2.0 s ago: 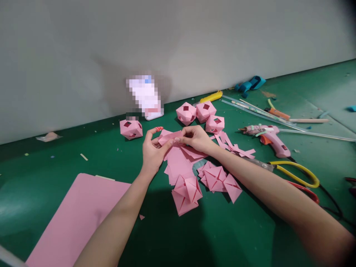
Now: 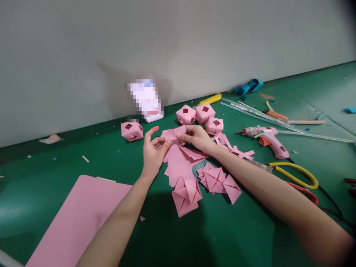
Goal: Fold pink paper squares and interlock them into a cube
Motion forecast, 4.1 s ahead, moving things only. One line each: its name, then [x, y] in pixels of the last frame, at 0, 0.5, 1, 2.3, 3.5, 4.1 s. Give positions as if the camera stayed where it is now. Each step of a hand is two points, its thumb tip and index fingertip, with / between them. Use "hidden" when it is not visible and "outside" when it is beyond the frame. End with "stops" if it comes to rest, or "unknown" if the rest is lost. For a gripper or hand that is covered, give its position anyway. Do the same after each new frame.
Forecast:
partly folded pink paper square: [174, 136] [171, 134] [171, 138] [171, 139] [170, 144] [168, 145]
left hand: [172, 140]/[158, 129] [163, 134]/[156, 130] [166, 136]/[153, 128] [167, 138]/[160, 129] stops
right hand: [175, 136]/[181, 138] [178, 133]/[177, 133] [176, 137]/[172, 133] [177, 133]/[182, 139] [173, 141]/[174, 142] [175, 138]/[177, 147]

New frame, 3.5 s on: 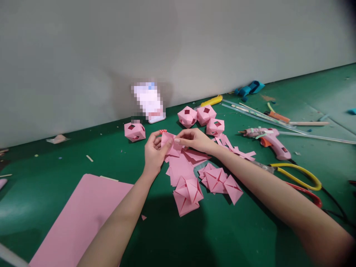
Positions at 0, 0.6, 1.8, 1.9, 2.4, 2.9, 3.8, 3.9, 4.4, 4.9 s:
partly folded pink paper square: [171, 145] [169, 145] [172, 138] [171, 138] [170, 140] [170, 141] [167, 141] [166, 140] stops
right hand: [175, 141]/[175, 142] [177, 138]/[179, 147] [176, 139]/[179, 140] [175, 139]/[179, 140] [174, 141]/[178, 141] [176, 138]/[178, 140] [174, 141]/[180, 146] [174, 142]/[180, 147] [174, 145]/[178, 150] [174, 141]/[175, 144]

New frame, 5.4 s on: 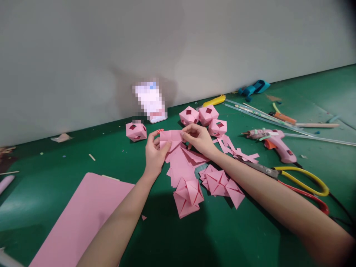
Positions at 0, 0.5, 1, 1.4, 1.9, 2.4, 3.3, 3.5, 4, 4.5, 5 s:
partly folded pink paper square: [171, 140] [170, 139] [170, 141] [173, 142] [172, 141] [172, 141] [173, 143] [173, 143] [175, 143] [176, 145] [171, 143]
left hand: [172, 141]/[163, 132] [170, 139]/[162, 132] [173, 142]/[165, 133] [177, 144]/[168, 133] [176, 143]/[167, 132] [177, 144]/[167, 134] [177, 145]/[168, 134] [178, 146]/[169, 134] [179, 146]/[171, 135] [181, 148]/[174, 134] [175, 143]/[167, 133]
right hand: [180, 133]/[182, 134] [179, 135]/[179, 139] [176, 141]/[176, 140] [176, 140]/[180, 142] [178, 141]/[180, 143] [177, 140]/[181, 142] [178, 138]/[178, 140] [178, 138]/[180, 141] [178, 139]/[182, 142] [179, 139]/[185, 141] [178, 138]/[179, 141]

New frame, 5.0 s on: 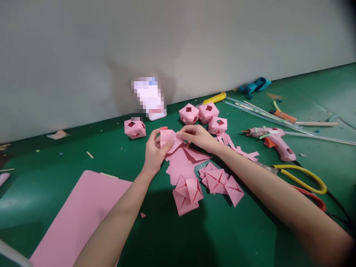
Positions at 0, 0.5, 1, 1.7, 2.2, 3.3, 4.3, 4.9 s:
partly folded pink paper square: [170, 141] [168, 140] [167, 139] [163, 135] [169, 139] [171, 137] stops
left hand: [175, 141]/[167, 131] [173, 140]/[164, 130] [170, 139]/[159, 128] [166, 136]/[155, 128] [173, 140]/[164, 129] [172, 138]/[163, 130] [175, 140]/[166, 130] [175, 141]/[166, 131]
right hand: [177, 136]/[179, 139] [178, 135]/[180, 139] [179, 137]/[181, 140] [176, 141]/[178, 143] [177, 135]/[177, 133] [178, 144]/[177, 141] [176, 139]/[182, 140] [177, 138]/[180, 139]

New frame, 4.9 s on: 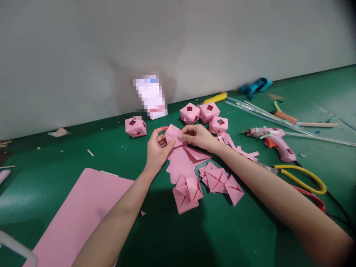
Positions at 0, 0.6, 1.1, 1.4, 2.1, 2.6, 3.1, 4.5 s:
right hand: [178, 136]/[180, 138] [179, 133]/[181, 137] [177, 138]/[181, 142] [177, 142]/[183, 146] [177, 143]/[180, 146] [176, 145]/[180, 148] [180, 133]/[181, 131] [177, 142]/[181, 140]

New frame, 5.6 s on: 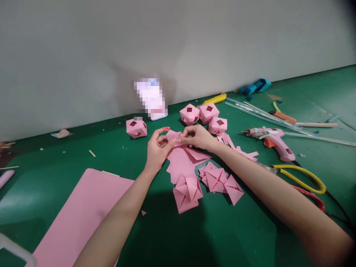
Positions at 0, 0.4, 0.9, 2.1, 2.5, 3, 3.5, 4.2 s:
right hand: [176, 142]/[184, 141] [177, 136]/[179, 138] [180, 132]/[182, 137] [179, 134]/[181, 137] [178, 137]/[180, 140] stops

